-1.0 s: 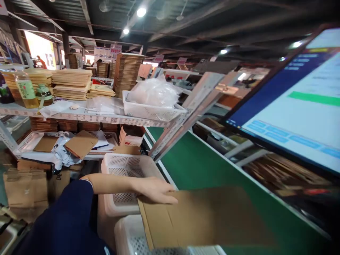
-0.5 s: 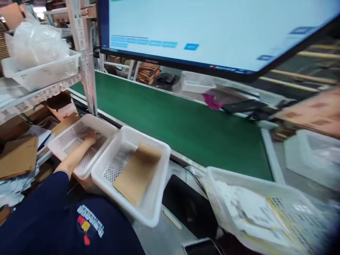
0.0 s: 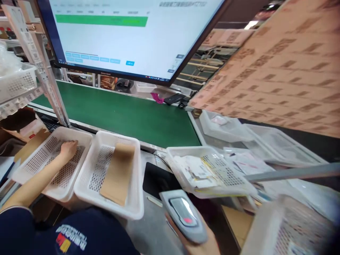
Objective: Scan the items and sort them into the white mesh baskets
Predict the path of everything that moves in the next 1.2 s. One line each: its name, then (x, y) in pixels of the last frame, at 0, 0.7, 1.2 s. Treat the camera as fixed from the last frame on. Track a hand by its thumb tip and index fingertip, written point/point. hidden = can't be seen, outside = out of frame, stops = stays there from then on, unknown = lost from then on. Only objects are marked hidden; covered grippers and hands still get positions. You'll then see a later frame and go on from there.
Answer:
gray handheld barcode scanner: (183, 215) (151, 192) (138, 190)
left hand: (76, 146)/(77, 147) (95, 155)/(99, 151) unknown
right hand: (164, 210)/(167, 203) (150, 202)/(151, 199) (141, 201)/(138, 195)

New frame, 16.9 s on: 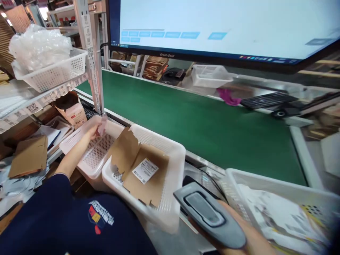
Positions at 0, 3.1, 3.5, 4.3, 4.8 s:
gray handheld barcode scanner: (209, 215) outside (169, 222) (208, 252) (177, 231)
pink carded eyelash pack with clear packaging: (102, 127) (147, 170) (156, 166) (146, 176) (143, 179)
left hand: (104, 123)/(108, 127) (146, 176)/(150, 155) (157, 172)/(155, 143) (151, 179)/(144, 152) (148, 169)/(141, 158)
right hand: (195, 220)/(190, 202) outside (179, 243)/(167, 215) (189, 246)/(195, 249) (168, 233)/(173, 232)

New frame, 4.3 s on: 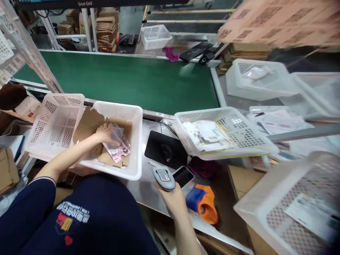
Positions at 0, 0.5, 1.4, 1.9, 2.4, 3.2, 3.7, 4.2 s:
gray handheld barcode scanner: (164, 178) (148, 175) (144, 176) (144, 188) stops
pink carded eyelash pack with clear packaging: (117, 145) (115, 148) (109, 127) (116, 138) stops
left hand: (119, 146)/(111, 126) (116, 138)/(109, 132) (95, 125)/(89, 127) (100, 135)/(95, 135) (98, 135)/(98, 132) (94, 141)/(93, 134) (99, 140)/(94, 133) (104, 149)/(94, 131)
right hand: (154, 181)/(160, 181) (144, 179)/(148, 177) (143, 174)/(146, 170) (141, 136)/(141, 137) (134, 137)/(139, 141) (135, 136)/(142, 138) stops

